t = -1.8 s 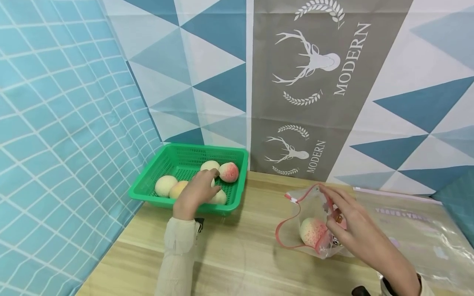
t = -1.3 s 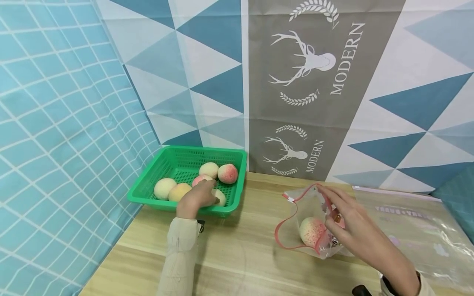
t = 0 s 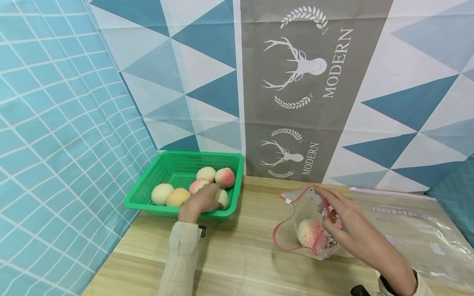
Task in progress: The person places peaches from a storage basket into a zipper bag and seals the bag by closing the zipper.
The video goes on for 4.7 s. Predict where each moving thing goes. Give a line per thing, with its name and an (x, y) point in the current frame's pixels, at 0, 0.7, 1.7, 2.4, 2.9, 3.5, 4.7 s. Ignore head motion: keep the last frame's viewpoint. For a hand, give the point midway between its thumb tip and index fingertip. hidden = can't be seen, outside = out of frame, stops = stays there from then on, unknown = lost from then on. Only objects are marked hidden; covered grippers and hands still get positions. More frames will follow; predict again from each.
cream and pink peach: (220, 199) (223, 193) (225, 188) (233, 189) (243, 193) (279, 214) (304, 237)
left hand: (220, 196) (223, 192) (226, 189) (233, 189) (245, 194) (281, 219) (306, 242)

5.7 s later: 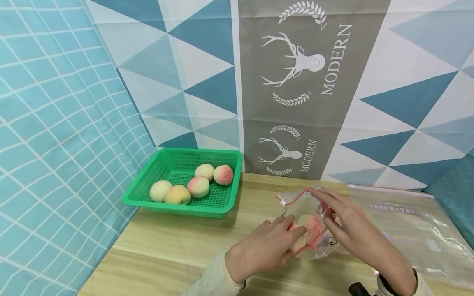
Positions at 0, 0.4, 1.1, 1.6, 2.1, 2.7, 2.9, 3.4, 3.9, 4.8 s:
clear zipper bag with red seal: (313, 223) (318, 222) (318, 211) (316, 212) (321, 212) (319, 217) (320, 217) (318, 220) stops
cream and pink peach: (299, 238) (306, 232) (318, 227) (318, 230) (317, 233) (317, 240) stops
cream and pink peach: (199, 187) (199, 187) (199, 187) (199, 187) (199, 187) (199, 187) (199, 187) (199, 187) (204, 188) (211, 190)
left hand: (297, 246) (290, 249) (295, 230) (295, 233) (283, 213) (246, 188) (235, 186) (223, 183) (208, 178) (211, 189)
right hand: (314, 203) (323, 199) (329, 203) (329, 215) (333, 205) stops

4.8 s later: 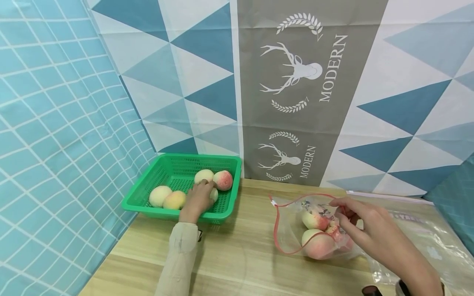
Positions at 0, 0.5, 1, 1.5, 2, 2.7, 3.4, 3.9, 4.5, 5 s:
cream and pink peach: (210, 194) (211, 194) (212, 192) (212, 188) (213, 183) (217, 178) (222, 174) (228, 175) (243, 185) (249, 189)
left hand: (210, 194) (212, 194) (211, 192) (212, 187) (214, 184) (217, 180) (224, 176) (229, 179) (243, 189) (250, 194)

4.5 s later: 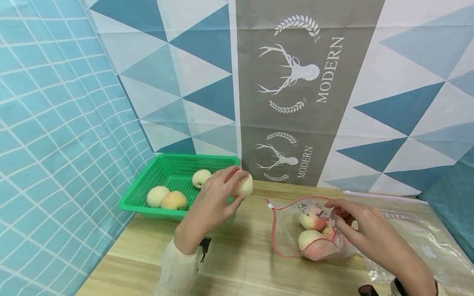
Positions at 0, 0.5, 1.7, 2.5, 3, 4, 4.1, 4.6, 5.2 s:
cream and pink peach: (241, 184) (248, 188) (281, 211) (291, 237) (292, 242) (297, 237) (298, 235) (297, 226) (291, 220)
left hand: (242, 189) (248, 194) (281, 221) (290, 245) (293, 249) (285, 267) (283, 260) (291, 244) (297, 231)
right hand: (326, 213) (327, 214) (325, 212) (328, 212) (325, 213) (333, 206) (334, 204) (343, 199) (337, 230)

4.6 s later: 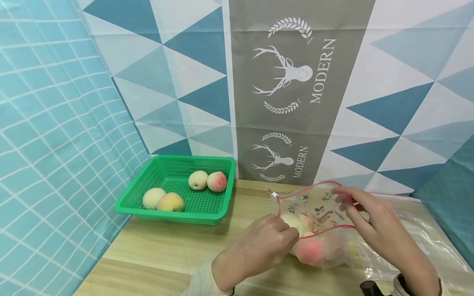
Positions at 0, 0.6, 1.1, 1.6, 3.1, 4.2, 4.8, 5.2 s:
clear zipper bag with red seal: (315, 226) (310, 227) (308, 224) (310, 219) (295, 233) (288, 235) stops
cream and pink peach: (310, 249) (305, 249) (310, 246) (318, 239) (297, 253) (286, 256) (294, 252) (297, 252)
cream and pink peach: (292, 225) (285, 219) (281, 228) (283, 230) (266, 248) (264, 252) (268, 250) (269, 250)
left hand: (286, 243) (291, 230) (258, 197) (262, 203) (250, 196) (251, 202) (253, 198) (253, 199)
right hand: (337, 197) (330, 228) (337, 222) (352, 209) (309, 215) (250, 198) (252, 196) (257, 197)

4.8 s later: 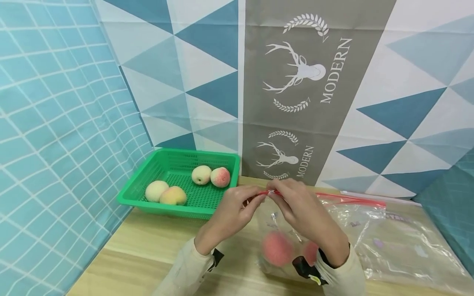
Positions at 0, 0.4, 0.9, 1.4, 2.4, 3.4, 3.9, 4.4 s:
clear zipper bag with red seal: (300, 236) (301, 237) (302, 235) (303, 235) (303, 232) (298, 228) (296, 225) (294, 224)
cream and pink peach: (312, 252) (314, 252) (316, 251) (316, 251) (316, 248) (312, 244) (308, 241) (305, 240)
cream and pink peach: (278, 248) (279, 248) (279, 247) (278, 247) (277, 245) (274, 242) (270, 239) (268, 238)
left hand: (264, 196) (264, 197) (263, 197) (261, 197) (256, 195) (249, 194) (246, 191) (244, 190)
right hand: (263, 194) (268, 195) (271, 194) (276, 194) (288, 191) (302, 188) (305, 186) (309, 184)

